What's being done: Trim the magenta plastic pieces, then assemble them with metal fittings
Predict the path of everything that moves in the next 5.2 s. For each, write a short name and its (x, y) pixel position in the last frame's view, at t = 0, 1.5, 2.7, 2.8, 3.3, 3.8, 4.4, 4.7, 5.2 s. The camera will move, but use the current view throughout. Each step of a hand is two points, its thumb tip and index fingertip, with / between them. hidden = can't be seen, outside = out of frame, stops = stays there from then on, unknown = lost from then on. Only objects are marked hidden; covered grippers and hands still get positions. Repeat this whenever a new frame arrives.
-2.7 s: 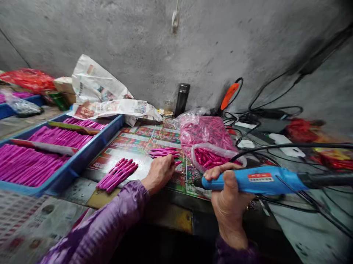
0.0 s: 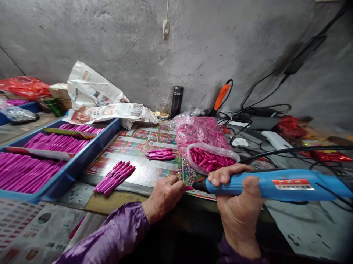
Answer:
blue electric rotary tool: (274, 186) (288, 197) (296, 202) (295, 203) (297, 205) (298, 207) (297, 207) (295, 206) (292, 206)
right hand: (253, 175)/(234, 173) (267, 185)/(244, 180) (274, 188)/(247, 182) (278, 190)/(248, 182) (280, 191)/(249, 183) (298, 199)/(254, 185) (300, 199)/(253, 185) (295, 198)/(249, 184) (299, 199)/(251, 185)

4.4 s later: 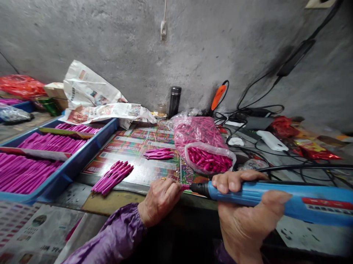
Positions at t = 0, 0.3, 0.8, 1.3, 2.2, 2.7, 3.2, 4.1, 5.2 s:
blue electric rotary tool: (286, 199) (283, 198) (281, 199) (273, 199) (265, 214) (226, 221) (201, 225) (179, 219) (172, 221)
magenta plastic pen barrel: (183, 188) (182, 187) (184, 187) (182, 186) (171, 195) (143, 223) (143, 242) (148, 228) (150, 224)
left hand: (181, 187)/(182, 191) (181, 187)/(181, 190) (181, 189)/(184, 185) (180, 185)/(181, 186) (169, 196)/(173, 195) (151, 220)/(154, 224) (154, 226)/(152, 231) (157, 220)/(154, 229) (157, 222)/(154, 231)
right hand: (288, 192)/(246, 181) (283, 191)/(243, 180) (287, 192)/(245, 181) (298, 197)/(244, 182) (293, 217)/(241, 195) (213, 216)/(198, 202) (184, 220)/(180, 206) (168, 220)/(167, 207) (162, 218)/(164, 205)

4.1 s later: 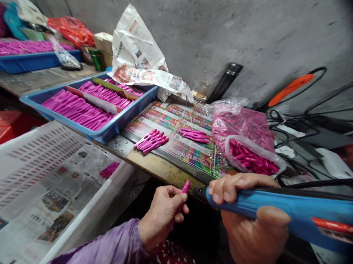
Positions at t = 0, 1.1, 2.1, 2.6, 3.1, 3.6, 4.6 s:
blue electric rotary tool: (287, 209) (274, 207) (273, 201) (264, 199) (258, 195) (257, 196) (249, 191)
left hand: (195, 192)/(185, 198) (193, 194)/(185, 198) (192, 195)/(184, 198) stops
right hand: (281, 206)/(244, 189) (271, 201)/(240, 186) (259, 196)/(231, 182) (252, 196)/(228, 180) (243, 191)/(227, 180) (245, 192)/(228, 181) (226, 186)/(219, 180)

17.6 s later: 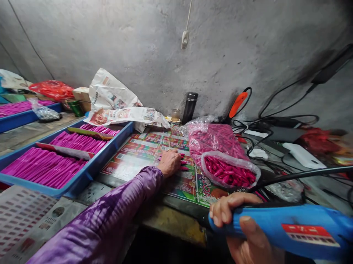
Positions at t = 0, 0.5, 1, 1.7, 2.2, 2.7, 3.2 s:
blue electric rotary tool: (284, 228) (279, 206) (283, 209) (284, 217) (270, 216) (275, 217) (281, 209)
magenta plastic pen barrel: hidden (176, 157) (172, 181) (185, 213) (184, 213) (187, 214) (187, 214)
left hand: (181, 162)/(177, 161) (175, 160)/(175, 159) (176, 183)/(177, 183) (180, 212)/(181, 219) (180, 213)/(183, 219) (180, 215)/(187, 210) (179, 216)/(186, 212)
right hand: (242, 212)/(232, 206) (238, 188)/(235, 188) (242, 190)/(239, 189) (270, 200)/(248, 196) (267, 205)/(241, 199) (268, 205)/(245, 200) (241, 191)/(236, 189)

